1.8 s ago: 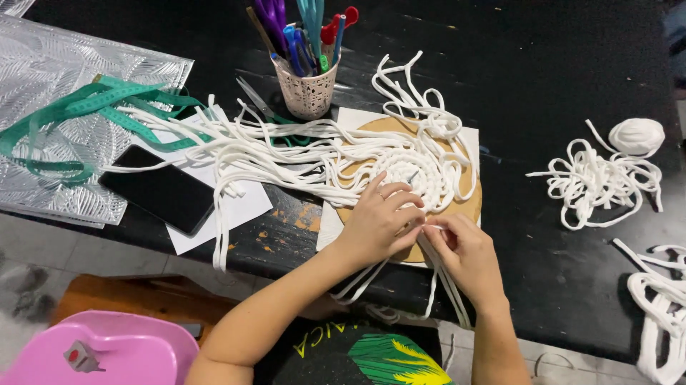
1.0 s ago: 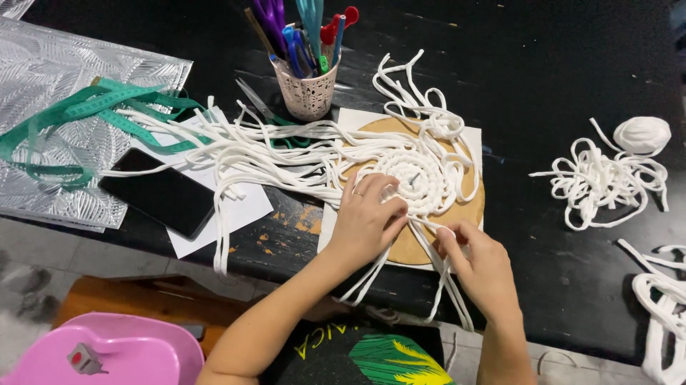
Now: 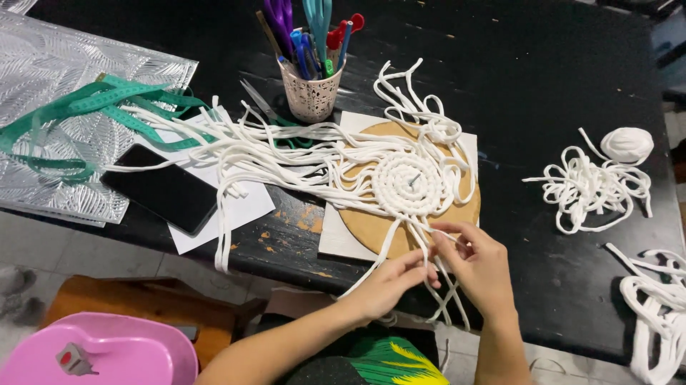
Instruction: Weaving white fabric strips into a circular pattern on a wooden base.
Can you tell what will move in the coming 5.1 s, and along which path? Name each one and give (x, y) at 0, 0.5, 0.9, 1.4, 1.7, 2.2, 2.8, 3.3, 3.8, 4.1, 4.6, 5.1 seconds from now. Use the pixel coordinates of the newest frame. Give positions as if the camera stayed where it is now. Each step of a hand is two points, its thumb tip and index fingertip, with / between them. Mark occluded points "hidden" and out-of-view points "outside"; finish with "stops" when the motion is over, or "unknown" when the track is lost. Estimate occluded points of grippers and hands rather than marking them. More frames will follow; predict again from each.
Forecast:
left hand: (426, 268)/(442, 256) (361, 126)/(356, 119) (418, 223)/(408, 222) (413, 246)/(419, 216) (368, 341)/(374, 304) (422, 247)/(417, 220) (404, 220)/(401, 220) (392, 225)/(388, 231) (393, 239)/(385, 240) (403, 215)/(400, 213) (397, 221)/(395, 211) (400, 222)/(398, 213)
right hand: (436, 237)/(431, 230) (435, 220)/(431, 218) (432, 222)/(432, 216) (420, 228)/(420, 223) (429, 224)/(427, 222) (422, 222)/(420, 224) (421, 232)/(423, 216) (411, 223)/(414, 216) stops

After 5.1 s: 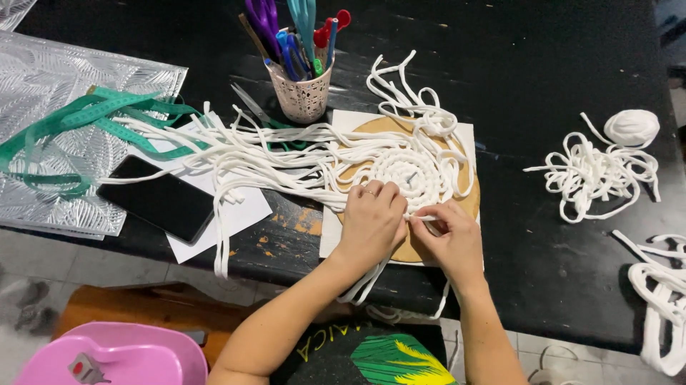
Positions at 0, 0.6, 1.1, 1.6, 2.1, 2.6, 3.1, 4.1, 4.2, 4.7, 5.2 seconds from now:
left hand: (399, 220)/(397, 211) (401, 242)/(393, 233) (400, 242)/(392, 241) (384, 281)/(397, 276) (420, 221)/(420, 210) (415, 220)/(413, 209) (418, 234)/(410, 229) (384, 223)/(381, 217) (363, 222)/(358, 218) (397, 222)/(390, 223) (399, 231)/(393, 221)
right hand: (409, 220)/(416, 215) (411, 220)/(418, 216) (407, 212)/(419, 212) (441, 222)/(424, 222) (426, 222)/(430, 213) (422, 229)/(425, 222) (425, 221)/(425, 220) (432, 219)/(423, 212) (424, 228)/(425, 216) (412, 221)/(416, 213) (410, 217)/(420, 216)

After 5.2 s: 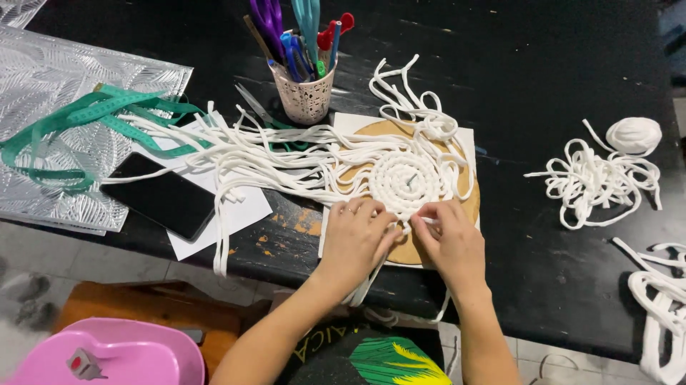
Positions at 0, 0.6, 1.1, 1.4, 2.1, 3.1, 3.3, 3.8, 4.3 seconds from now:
left hand: (399, 232)/(393, 222) (399, 218)/(398, 212) (403, 219)/(401, 213) (408, 243)/(391, 231) (414, 222)/(412, 212) (434, 280)/(443, 252) (444, 305)/(457, 287) (338, 104)/(333, 97) (423, 225)/(418, 220)
right hand: (410, 218)/(420, 217) (406, 221)/(413, 222) (409, 224)/(417, 226) (414, 224)/(418, 216) (415, 221)/(420, 217) (428, 251)/(433, 252) (442, 244)/(424, 232) (442, 226)/(432, 231) (432, 231)/(436, 228)

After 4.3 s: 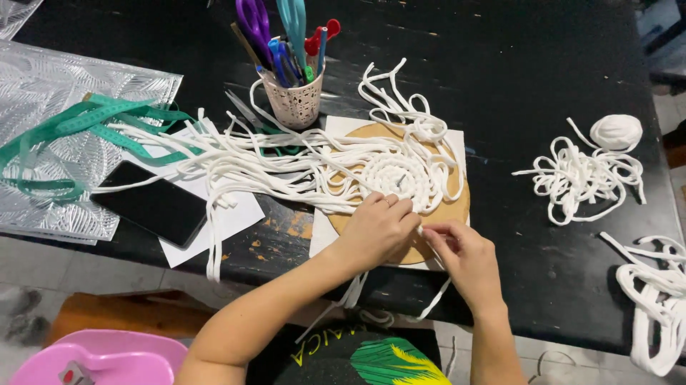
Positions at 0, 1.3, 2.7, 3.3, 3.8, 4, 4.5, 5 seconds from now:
left hand: (414, 227)/(408, 221) (402, 230)/(398, 221) (368, 297)/(353, 293) (410, 222)/(418, 211) (410, 236)/(404, 222) (414, 236)/(410, 226) (350, 356)/(343, 358) (412, 232)/(409, 215)
right hand: (422, 232)/(426, 229) (417, 231)/(421, 212) (408, 222)/(412, 224) (422, 219)/(431, 207) (418, 226)/(416, 223) (419, 224)/(417, 222) (421, 223)/(420, 228) (423, 219)/(418, 212)

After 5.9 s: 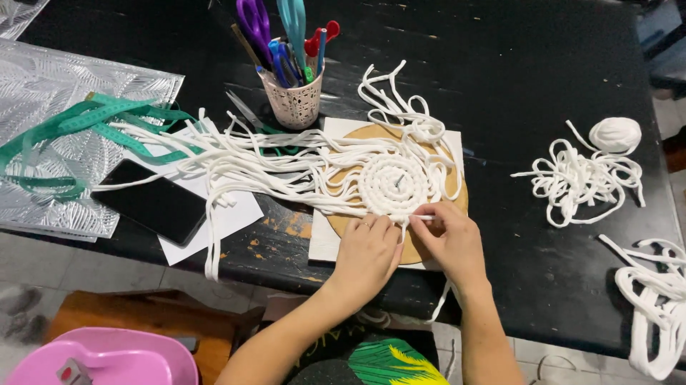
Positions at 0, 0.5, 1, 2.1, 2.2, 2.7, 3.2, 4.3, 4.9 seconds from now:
left hand: (401, 245)/(393, 240) (398, 263)/(387, 256) (403, 220)/(390, 198) (449, 314)/(458, 295) (449, 313)/(430, 319) (356, 164)/(358, 165) (429, 224)/(419, 224) (424, 250)/(418, 209) (408, 231)/(408, 216)
right hand: (410, 220)/(415, 216) (409, 220)/(419, 218) (411, 219)/(419, 217) (452, 233)/(445, 226) (444, 237)/(433, 235) (449, 233)/(444, 234) (446, 230)/(449, 216) (430, 232)/(427, 228) (422, 242)/(429, 215)

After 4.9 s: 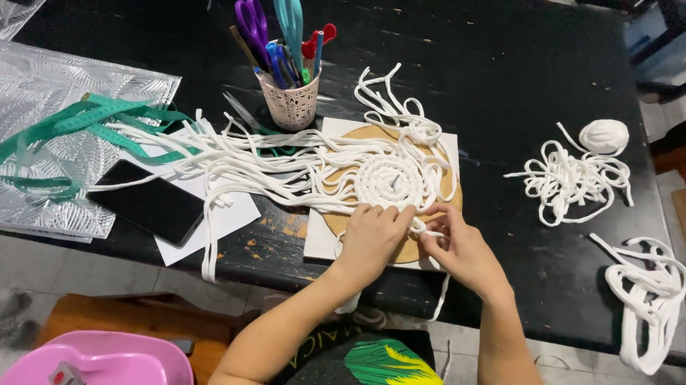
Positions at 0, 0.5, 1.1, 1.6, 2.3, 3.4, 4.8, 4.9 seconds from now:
left hand: (405, 230)/(405, 215) (395, 222)/(393, 228) (397, 239)/(389, 238) (371, 296)/(363, 289) (421, 221)/(418, 210) (389, 320)/(367, 320) (416, 255)/(408, 250) (419, 265)/(410, 265)
right hand: (420, 240)/(426, 214) (416, 223)/(419, 214) (411, 218)/(416, 212) (411, 225)/(416, 222) (420, 228)/(433, 218) (421, 223)/(420, 233) (418, 216)/(421, 211) (422, 212)/(425, 212)

